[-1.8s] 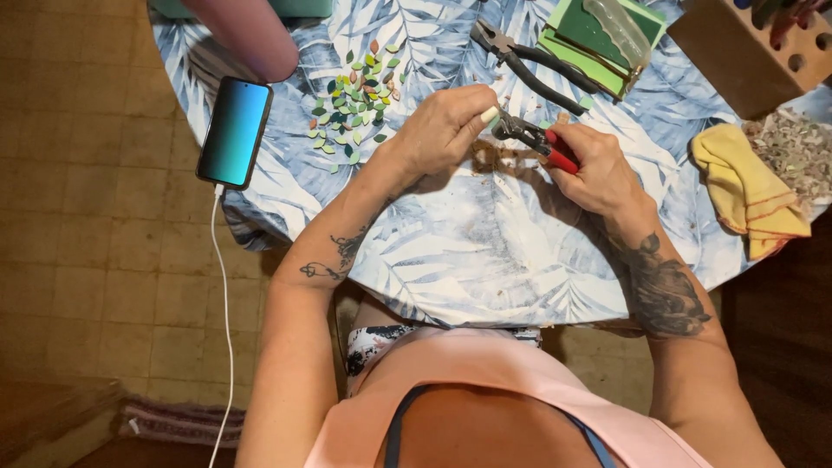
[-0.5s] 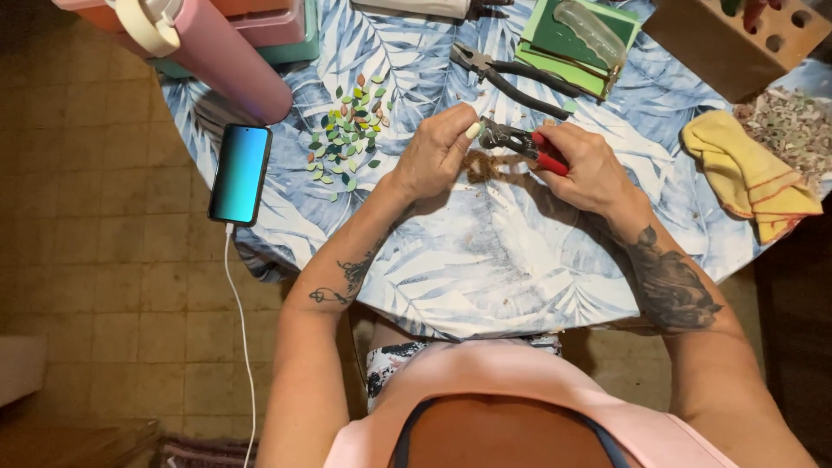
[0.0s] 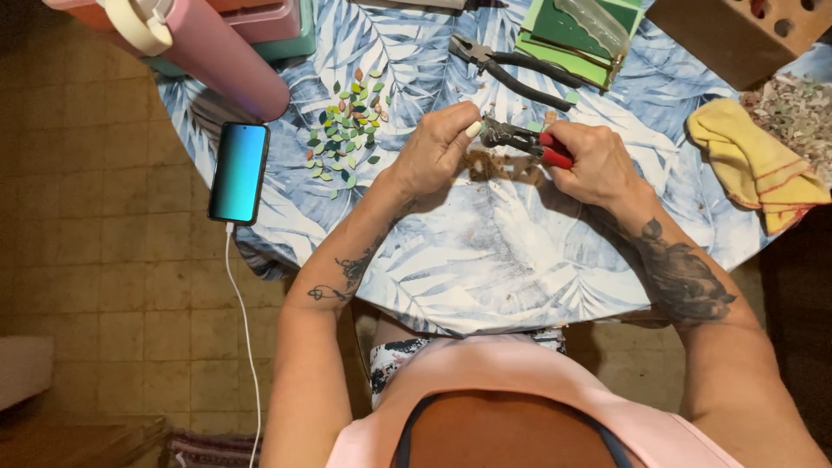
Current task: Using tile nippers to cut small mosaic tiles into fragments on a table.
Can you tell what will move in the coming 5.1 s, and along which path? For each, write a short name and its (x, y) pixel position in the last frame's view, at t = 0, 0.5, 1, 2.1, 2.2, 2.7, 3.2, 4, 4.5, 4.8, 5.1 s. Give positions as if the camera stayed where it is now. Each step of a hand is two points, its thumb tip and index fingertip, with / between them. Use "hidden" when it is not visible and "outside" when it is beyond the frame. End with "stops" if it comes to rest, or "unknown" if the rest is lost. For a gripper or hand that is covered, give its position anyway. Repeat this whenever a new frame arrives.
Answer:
red-handled tile nippers: (523, 139) (521, 137) (523, 139) (529, 136) (530, 134) (529, 136) (532, 138) (532, 140) (542, 118) stops
left hand: (474, 123)/(473, 140) (473, 126)/(468, 139) (473, 130)/(472, 140) (476, 120)/(479, 139) (475, 121)/(478, 139) (481, 122)/(479, 140) (484, 129)/(479, 144) (481, 127)/(480, 142) (476, 118)/(487, 134) (474, 117)/(492, 134) (493, 131)/(499, 139)
right hand: (551, 167)/(546, 144) (541, 165)/(534, 127) (545, 167)/(536, 133) (554, 165)/(551, 140) (551, 160)/(546, 132) (550, 163)/(543, 120) (555, 166)/(544, 127) (558, 165)/(551, 139) (558, 149)/(555, 119) stops

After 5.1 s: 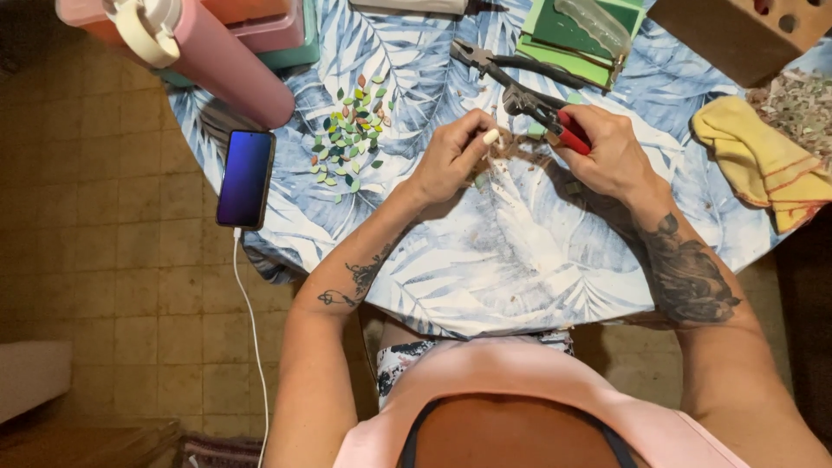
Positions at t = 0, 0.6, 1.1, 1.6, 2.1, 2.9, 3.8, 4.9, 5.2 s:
red-handled tile nippers: (545, 117) (549, 109) (548, 110) (549, 111) (548, 109) (549, 113) (558, 110) (588, 98) (595, 89)
small green mosaic tile: (495, 138) (500, 156) (497, 165) (489, 121) (448, 94) (458, 111) hidden hidden hidden
left hand: (493, 133)/(499, 141) (499, 159)/(504, 135) (494, 164)/(498, 148) (481, 126)/(489, 113) (449, 103)/(452, 79) (469, 122)/(469, 99) (323, 218)/(305, 208) (441, 238)/(384, 196) (431, 206)/(372, 172)
right hand: (559, 146)/(558, 119) (555, 137)/(561, 114) (560, 143)/(563, 122) (556, 138)/(560, 119) (553, 139)/(560, 118) (557, 141)/(559, 116) (559, 136)/(565, 121) (580, 128)/(585, 119) (594, 120)/(591, 108)

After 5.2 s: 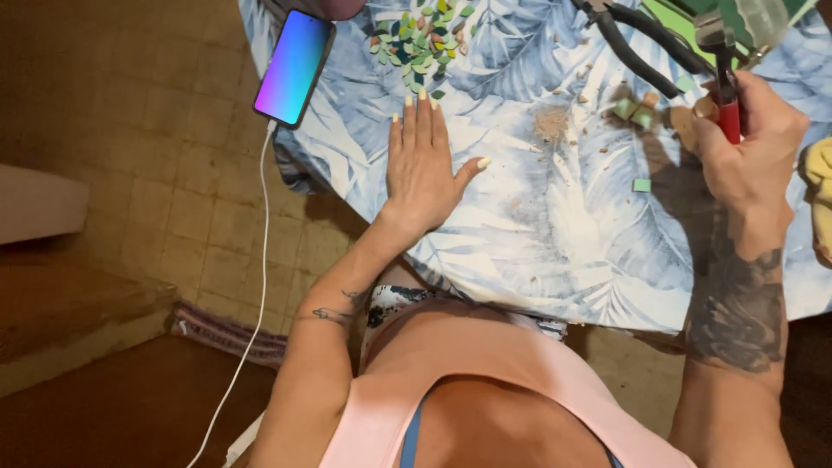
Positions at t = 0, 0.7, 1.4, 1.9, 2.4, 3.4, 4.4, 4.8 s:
red-handled tile nippers: (725, 78) (781, 74) (742, 42) (661, 50) (641, 65) (614, 77) stops
small green mosaic tile: (624, 108) (624, 108) (615, 69) (561, 40) (552, 10) (564, 39) (562, 60) (563, 59)
left hand: (486, 160)/(435, 104) (592, 103)/(611, 81) (594, 75)/(615, 64) (551, 48)/(561, 37) (537, 27)/outside (548, 44)/(565, 24) (556, 57)/(542, 76) (555, 54)/(551, 75)
right hand: (706, 116)/(709, 101) (747, 88)/(733, 92) (698, 98)/(705, 93) (647, 81)/(652, 86) (637, 100)/(655, 73) (629, 115)/(639, 80) (632, 120)/(643, 120) (634, 120)/(643, 92)

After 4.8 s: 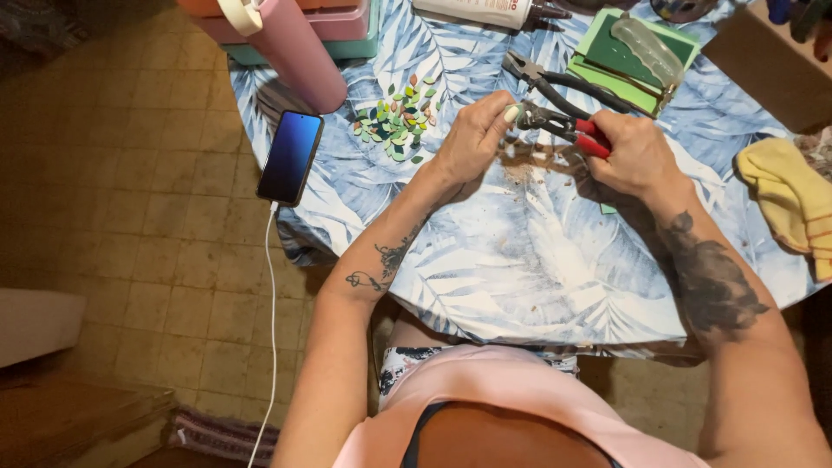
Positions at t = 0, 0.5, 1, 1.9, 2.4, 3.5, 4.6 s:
right hand: (589, 154)/(591, 131) (583, 161)/(582, 123) (584, 163)/(579, 128) (581, 164)/(577, 131) (582, 151)/(581, 138) (580, 156)/(575, 123) (581, 155)/(582, 146)

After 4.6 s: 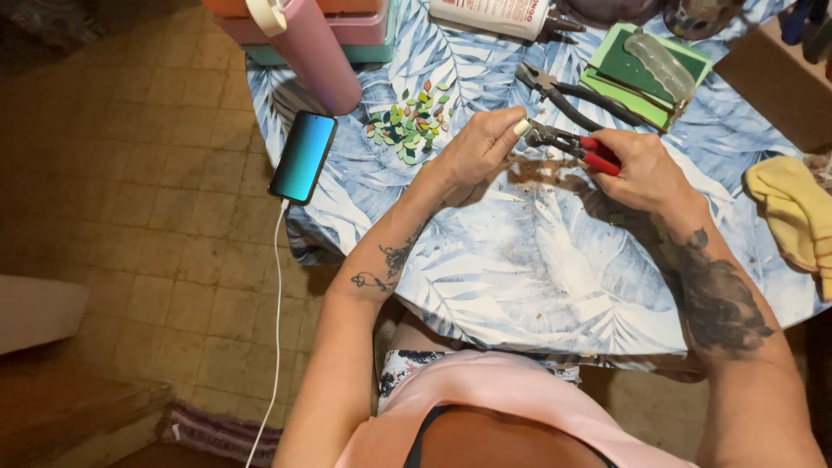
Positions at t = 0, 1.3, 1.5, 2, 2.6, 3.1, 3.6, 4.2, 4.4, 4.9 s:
right hand: (591, 165)/(592, 156) (591, 167)/(587, 146) (590, 165)/(586, 141) stops

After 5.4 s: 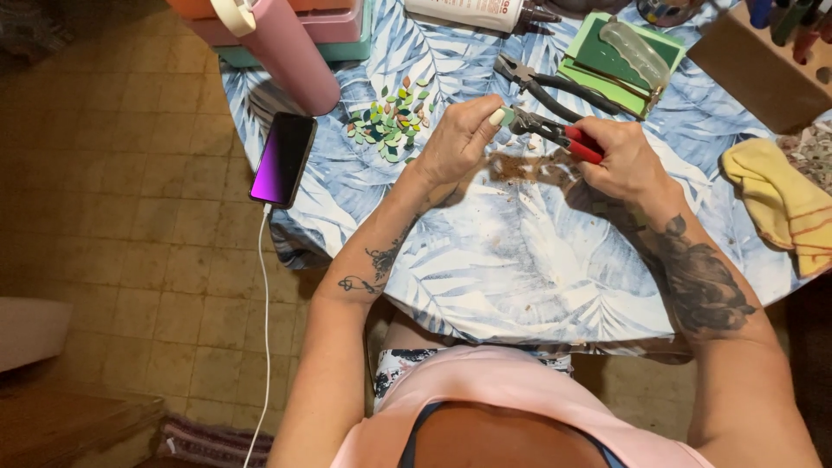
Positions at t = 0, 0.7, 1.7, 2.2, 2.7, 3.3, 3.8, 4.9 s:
red-handled tile nippers: (556, 133) (571, 113) (576, 113) (564, 133) (572, 119) (545, 135) stops
small green mosaic tile: (506, 116) (549, 145) (548, 142) (550, 146) (498, 107) (499, 119) stops
left hand: (501, 112)/(501, 129) (539, 143)/(538, 170) (535, 144)/(551, 149) (544, 153)/(536, 176) (493, 105)/(495, 128) (496, 110)/(485, 132) (496, 113)/(487, 133) (473, 98)/(475, 120)
right hand: (576, 164)/(570, 137) (556, 147)/(560, 130) (543, 154)/(573, 111) (543, 169)/(557, 129) (587, 150)/(584, 125) (552, 157)/(555, 137) (556, 157)/(559, 144) (562, 162)/(561, 146)

